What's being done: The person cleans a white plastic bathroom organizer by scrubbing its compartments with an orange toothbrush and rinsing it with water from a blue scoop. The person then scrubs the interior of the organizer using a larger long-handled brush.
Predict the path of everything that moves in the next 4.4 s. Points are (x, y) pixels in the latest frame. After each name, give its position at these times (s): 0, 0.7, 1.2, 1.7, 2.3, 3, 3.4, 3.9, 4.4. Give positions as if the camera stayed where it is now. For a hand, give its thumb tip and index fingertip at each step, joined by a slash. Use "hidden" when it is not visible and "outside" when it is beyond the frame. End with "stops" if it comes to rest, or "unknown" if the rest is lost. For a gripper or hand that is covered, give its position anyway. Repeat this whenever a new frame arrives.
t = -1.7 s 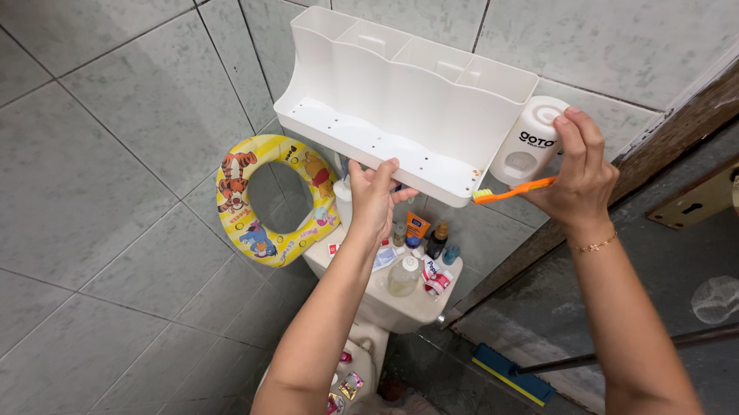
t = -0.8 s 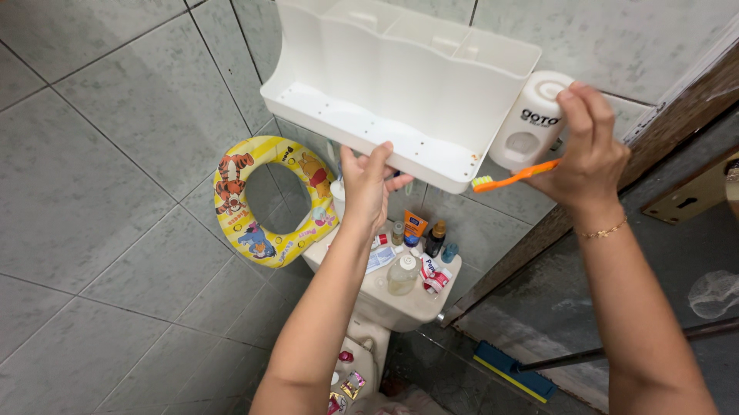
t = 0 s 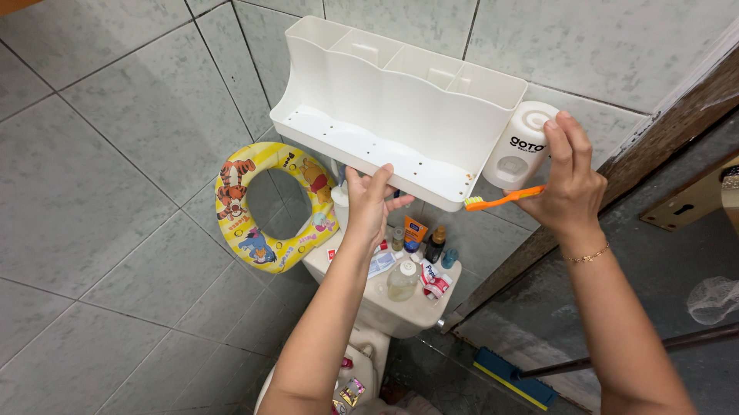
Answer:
white plastic bathroom organizer: (395, 113) (395, 116) (391, 96) (394, 98) (387, 91) (415, 97) (424, 112) (421, 123) (397, 135)
orange toothbrush: (508, 198) (507, 200) (514, 188) (517, 189) (512, 183) (549, 210) (586, 258) (480, 242) hidden
left hand: (388, 165)/(370, 153) (387, 164)/(379, 157) (382, 149)/(372, 141) (385, 146)/(373, 136) (380, 144)/(367, 134) (392, 152)/(382, 136) (396, 157)/(387, 139) (388, 158)/(383, 142) (367, 171)/(359, 153)
right hand: (501, 181)/(549, 123) (495, 175)/(548, 126) (493, 160)/(559, 106) (497, 161)/(563, 106) (494, 152)/(560, 100) (522, 176)/(604, 110) (539, 232)/(644, 162) (453, 231)/(475, 205) (423, 238)/(427, 228)

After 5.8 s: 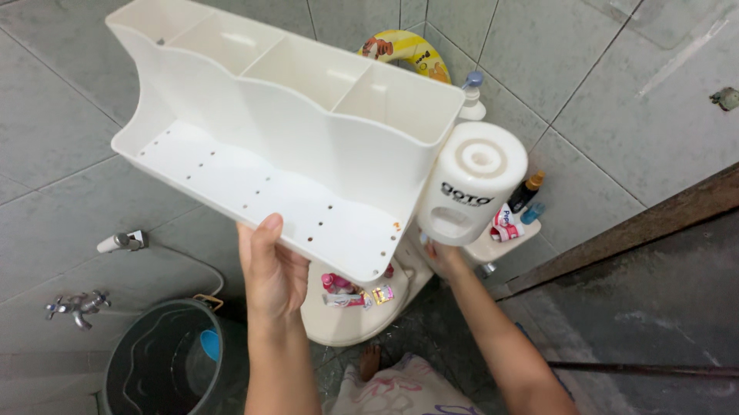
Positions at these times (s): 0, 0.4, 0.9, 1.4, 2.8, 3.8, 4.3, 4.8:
white plastic bathroom organizer: (286, 141) (275, 154) (281, 161) (282, 157) (220, 135) (223, 133) (214, 155) (231, 150)
orange toothbrush: hidden hidden hidden hidden (327, 225) (303, 248) (389, 244) hidden
pink and cream toothbrush bunch: hidden hidden (466, 161) (479, 159) (446, 195) stops
blue and white toothbrush bunch: hidden hidden hidden hidden hidden (288, 288) (383, 260) (476, 176)
left hand: (273, 218)/(264, 178) (262, 229)/(251, 190) (261, 231)/(254, 194) (264, 229)/(254, 191) (228, 214)/(223, 185) (204, 221)/(216, 182) (211, 235)/(211, 201) (240, 234)/(230, 198)
right hand: (426, 223)/(424, 218) (403, 182)/(402, 177) (417, 173)/(418, 167) (445, 175)/(448, 167) (323, 224)/(318, 212) (286, 258)/(281, 239) (379, 256)/(376, 258) (431, 166)/(430, 165)

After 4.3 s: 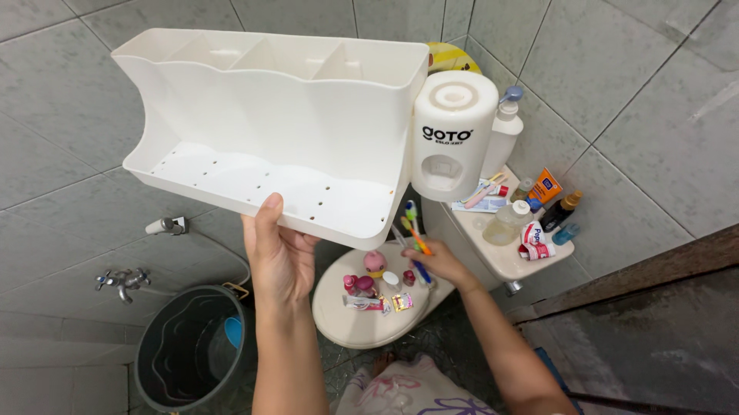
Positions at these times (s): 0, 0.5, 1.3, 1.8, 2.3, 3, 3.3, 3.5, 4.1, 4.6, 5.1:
white plastic bathroom organizer: (277, 133) (291, 129) (312, 135) (310, 118) (333, 90) (153, 284) outside outside outside outside outside
orange toothbrush: (418, 240) hidden hidden hidden hidden hidden hidden (232, 284) (177, 303) (170, 306) (194, 337)
blue and white toothbrush bunch: (413, 249) (508, 176) (512, 177) (514, 177) (485, 188) stops
chrome tap handle: (105, 280) (105, 280) (105, 280) (105, 280) (105, 280) (105, 280) (105, 280) (105, 280) (160, 300) (145, 297) hidden
left hand: (271, 199)/(270, 174) (294, 200)/(285, 174) (305, 201)/(297, 177) (295, 181)/(294, 156) (278, 151)/(304, 139) (175, 358)/(155, 325) outside outside outside outside outside
right hand: (408, 250)/(405, 253) (463, 169)/(461, 168) (453, 149)/(450, 149) (452, 160)/(451, 161) (350, 191)/(352, 186) (297, 275)/(297, 269) (248, 288)/(251, 283) (224, 291)/(227, 286) (187, 304)/(192, 295) (176, 291)/(175, 292) (182, 335)/(171, 330)

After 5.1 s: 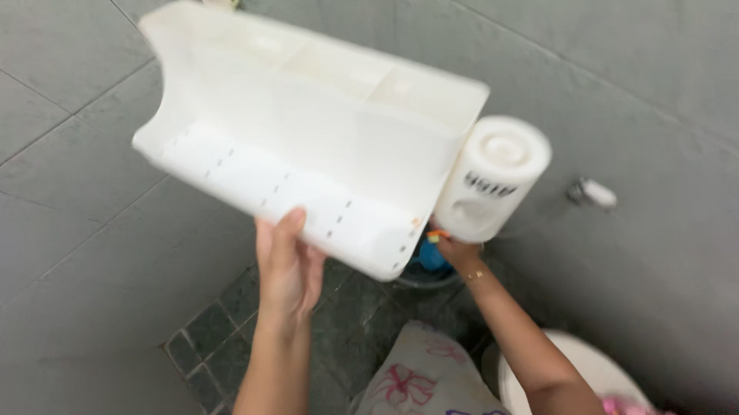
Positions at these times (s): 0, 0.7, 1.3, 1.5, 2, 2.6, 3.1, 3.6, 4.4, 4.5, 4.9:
white plastic bathroom organizer: (309, 141) outside outside outside outside outside outside outside outside outside outside
orange toothbrush: (440, 235) hidden hidden hidden hidden hidden hidden (629, 361) outside outside outside
green and white toothbrush: hidden hidden (575, 315) (607, 343) hidden hidden hidden (671, 379) outside outside outside
left hand: (299, 213)/(278, 176) (728, 325)/(682, 246) outside outside outside outside outside outside (706, 362)/(697, 290) (689, 354)/(675, 284) (682, 345)/(668, 281)
right hand: (436, 223)/(435, 213) (543, 237)/(537, 228) (561, 254)/(556, 250) (584, 272)/(580, 250) (620, 270)/(631, 252) (627, 259)/(656, 241) (688, 281)/(703, 249) (613, 365)/(622, 365) outside outside outside

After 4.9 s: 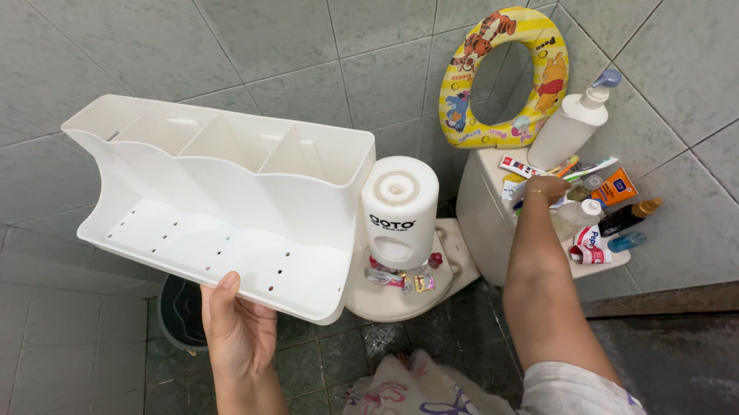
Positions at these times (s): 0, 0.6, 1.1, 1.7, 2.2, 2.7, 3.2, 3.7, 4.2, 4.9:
white plastic bathroom organizer: (229, 205) (217, 196) (179, 152) (169, 189) (173, 195) (171, 196) (178, 191) (129, 271) (169, 335) (181, 352)
orange toothbrush: (562, 168) (558, 169) (303, 230) (284, 246) (270, 257) (296, 277) (317, 294) (335, 308) (389, 309) (383, 295)
green and white toothbrush: (574, 176) (566, 186) (537, 187) (537, 187) (537, 187) (537, 187) (537, 187) (537, 187) (537, 187) hidden
white and pale teal toothbrush: hidden hidden hidden hidden (263, 266) (259, 257) (294, 279) (320, 296) (388, 294) (378, 291)
left hand: (233, 273)/(232, 238) (221, 269)/(226, 229) (114, 211)/(169, 174) (126, 252)/(180, 222) (121, 264)/(177, 230) (103, 263)/(158, 230) (93, 270)/(167, 228) (155, 332)/(155, 287) (187, 374)/(177, 348) (203, 380)/(187, 367)
right hand: (542, 175)/(565, 184) (530, 173)/(558, 173) (288, 226)/(291, 203) (222, 233)/(208, 212) (256, 202)/(236, 194) (235, 225)/(224, 206) (218, 257)/(202, 238) (335, 314)/(336, 315) (396, 302)/(396, 299) (395, 289)/(394, 283)

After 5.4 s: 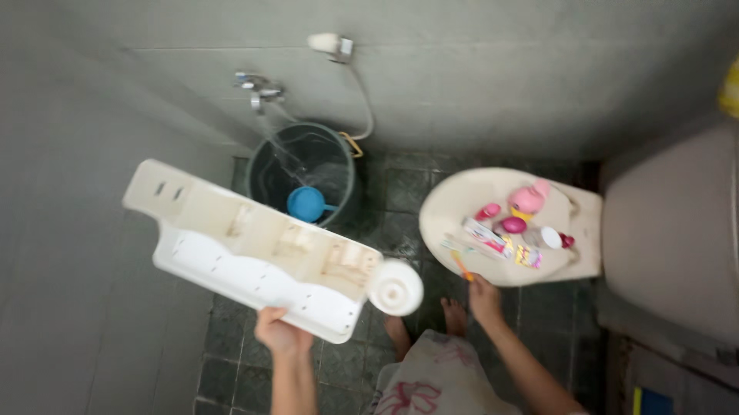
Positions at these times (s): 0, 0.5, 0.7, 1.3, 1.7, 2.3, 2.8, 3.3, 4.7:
white plastic bathroom organizer: (254, 254) (236, 261) (215, 268) (221, 267) (219, 273) (237, 269) (204, 273) (220, 264) (253, 272)
orange toothbrush: (463, 267) (367, 299) (362, 292) (349, 276) (344, 283) (326, 314) (341, 306) (353, 283) (306, 329)
left hand: (279, 311)/(275, 276) (261, 321)/(243, 291) (255, 321)/(236, 296) (258, 317)/(236, 299) (258, 320)/(240, 294) (267, 318)/(253, 285) (256, 327)/(234, 295) (262, 323)/(242, 297) (258, 319)/(263, 292)
right hand: (471, 277)/(465, 270) (437, 345)/(403, 312) (342, 316)/(330, 302) (361, 302)/(353, 291) (364, 310)/(362, 306) (352, 326)/(347, 307) (370, 331)/(361, 316) (382, 316)/(374, 302) (331, 351)/(323, 340)

